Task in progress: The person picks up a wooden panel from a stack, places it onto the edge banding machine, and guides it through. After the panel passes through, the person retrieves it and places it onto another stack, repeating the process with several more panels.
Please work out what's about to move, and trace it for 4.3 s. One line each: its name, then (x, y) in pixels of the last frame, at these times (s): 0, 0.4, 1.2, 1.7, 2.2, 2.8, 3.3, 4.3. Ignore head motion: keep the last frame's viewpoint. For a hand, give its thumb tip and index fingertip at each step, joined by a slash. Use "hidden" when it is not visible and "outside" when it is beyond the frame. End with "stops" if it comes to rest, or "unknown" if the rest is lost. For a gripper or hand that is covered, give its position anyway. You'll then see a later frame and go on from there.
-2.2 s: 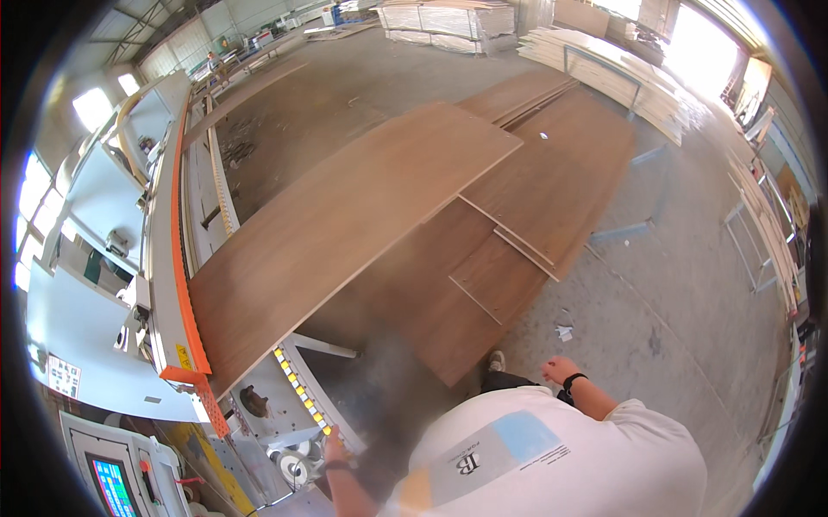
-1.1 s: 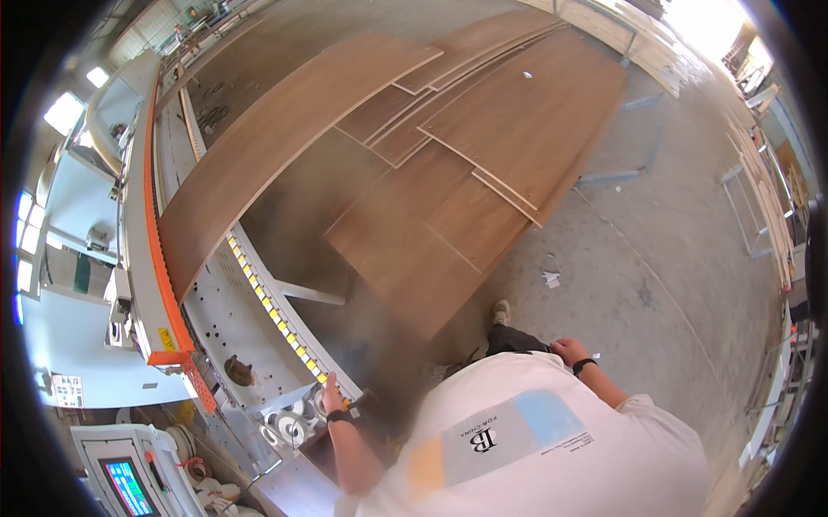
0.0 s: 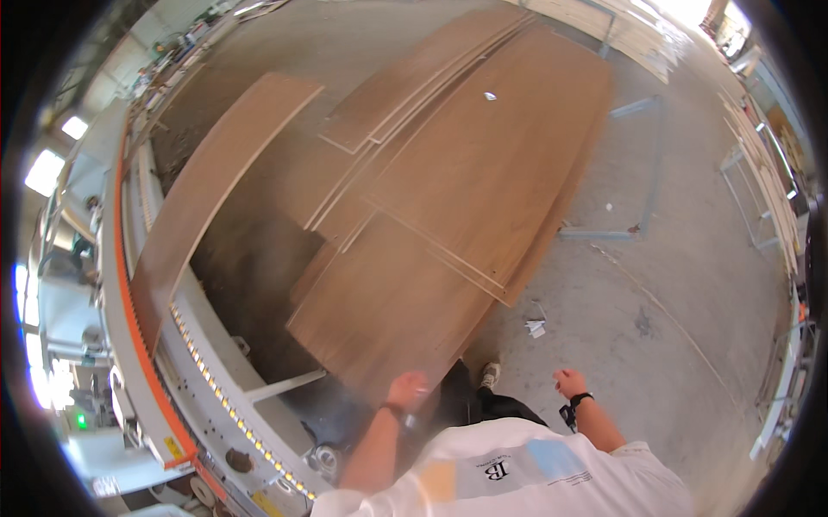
large brown wooden panel with white sticker: (498, 153) (498, 153) (477, 146) (472, 167) (475, 210) (448, 244) (395, 338) (322, 454)
left hand: (419, 372)/(422, 369) (420, 295)/(419, 294) (413, 231)/(415, 242) (404, 272)/(404, 279) (391, 346)/(396, 350) (393, 401)/(396, 402) (360, 482)/(363, 480) outside
right hand: (555, 369)/(554, 376) (563, 445)/(560, 449) (552, 432)/(547, 440) (541, 352)/(545, 358) (511, 355)/(502, 368) (523, 312)/(516, 321) (491, 384)/(495, 393) (401, 484)/(414, 482)

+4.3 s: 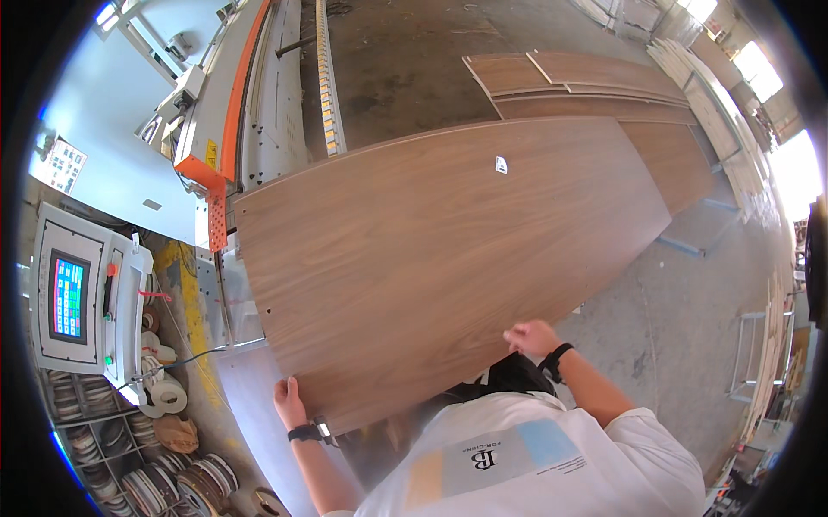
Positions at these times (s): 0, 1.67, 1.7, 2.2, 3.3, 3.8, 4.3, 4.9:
large brown wooden panel with white sticker: (446, 252) (489, 217) (484, 219) (475, 228) (446, 235) (428, 197) (444, 63) (444, 63)
metal air blow gun with hose: (135, 381) (135, 381) (135, 381) (135, 381) (135, 381) (135, 381) (135, 381) (135, 401)
left hand: (293, 374)/(293, 376) (400, 374)/(352, 361) (398, 380)/(350, 368) (382, 372)/(346, 363) unknown
right hand: (508, 331)/(512, 339) (606, 266)/(594, 271) (604, 264)/(591, 269) (625, 270)/(612, 276) (634, 261)/(619, 269) (617, 229)/(603, 238) (588, 229)/(587, 244) (560, 275)/(562, 278)

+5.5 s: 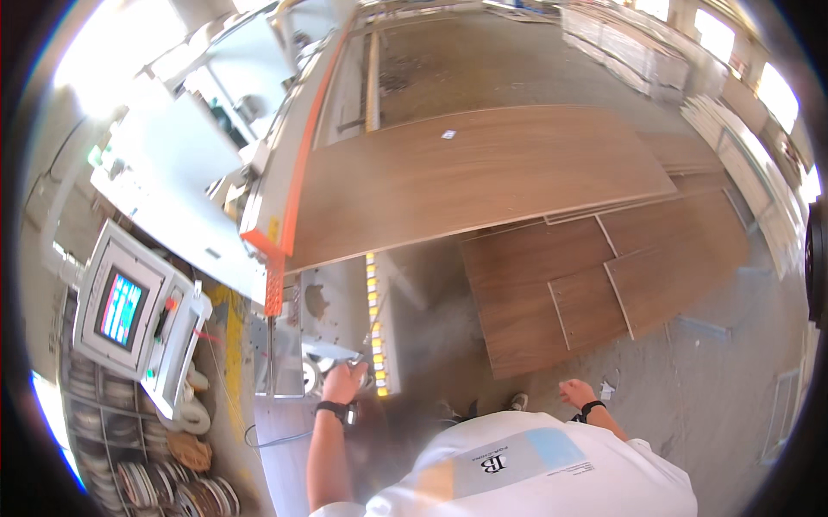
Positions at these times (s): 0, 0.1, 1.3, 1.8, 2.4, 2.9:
metal air blow gun with hose: (354, 362) (376, 355) (551, 364) (554, 338) (502, 320) (486, 402)
left hand: (364, 362)/(355, 370) (380, 360)/(370, 368) (544, 372)/(530, 368) (550, 346)/(536, 344) (501, 334)/(495, 333) (480, 405)/(468, 407)
right hand: (562, 382)/(562, 386) (567, 387)/(567, 392) (603, 428)/(595, 433) (610, 428)/(602, 433) (609, 424)/(606, 425) (604, 377)/(598, 385)

